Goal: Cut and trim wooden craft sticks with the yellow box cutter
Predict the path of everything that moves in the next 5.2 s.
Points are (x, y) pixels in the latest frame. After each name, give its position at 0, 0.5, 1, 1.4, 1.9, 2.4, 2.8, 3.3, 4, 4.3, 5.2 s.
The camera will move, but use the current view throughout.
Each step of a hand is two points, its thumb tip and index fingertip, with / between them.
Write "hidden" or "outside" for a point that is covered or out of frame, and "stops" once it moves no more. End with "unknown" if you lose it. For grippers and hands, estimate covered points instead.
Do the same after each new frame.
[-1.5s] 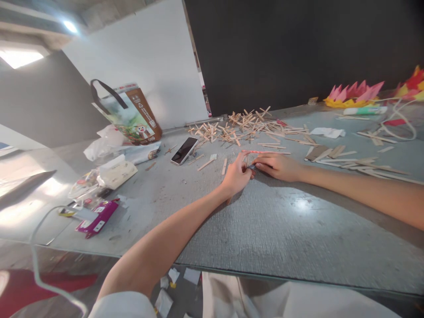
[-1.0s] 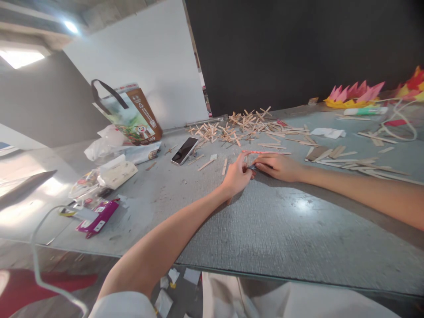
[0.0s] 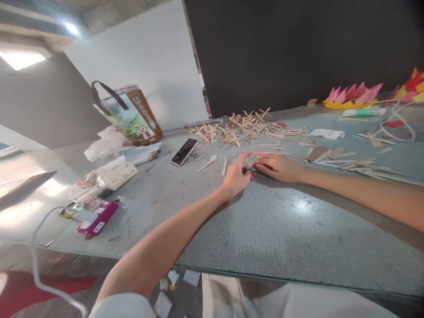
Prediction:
left hand: (249, 174)/(253, 155) (249, 174)/(254, 155) (248, 173)/(254, 155) (248, 173)/(254, 155) (248, 173)/(255, 155) (249, 173)/(256, 155) (249, 173)/(256, 156) (252, 175)/(261, 157) stops

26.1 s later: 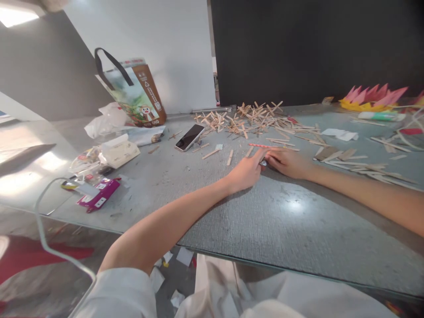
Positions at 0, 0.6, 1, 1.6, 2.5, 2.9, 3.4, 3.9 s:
yellow box cutter: hidden (268, 155) (273, 151) (282, 161) (285, 171) (283, 170) (281, 170) (267, 159)
left hand: (258, 166)/(273, 151) (259, 166)/(270, 148) (260, 161)/(259, 146) (272, 167)/(269, 148) (266, 169)/(261, 153) (265, 168)/(261, 153) (262, 165)/(259, 149) (262, 161)/(262, 143)
right hand: (265, 159)/(266, 167) (270, 150)/(265, 156) (266, 157)/(264, 147) (266, 154)/(272, 164) (268, 165)/(272, 172) (267, 166)/(271, 172) (265, 162)/(271, 170) (271, 163)/(272, 165)

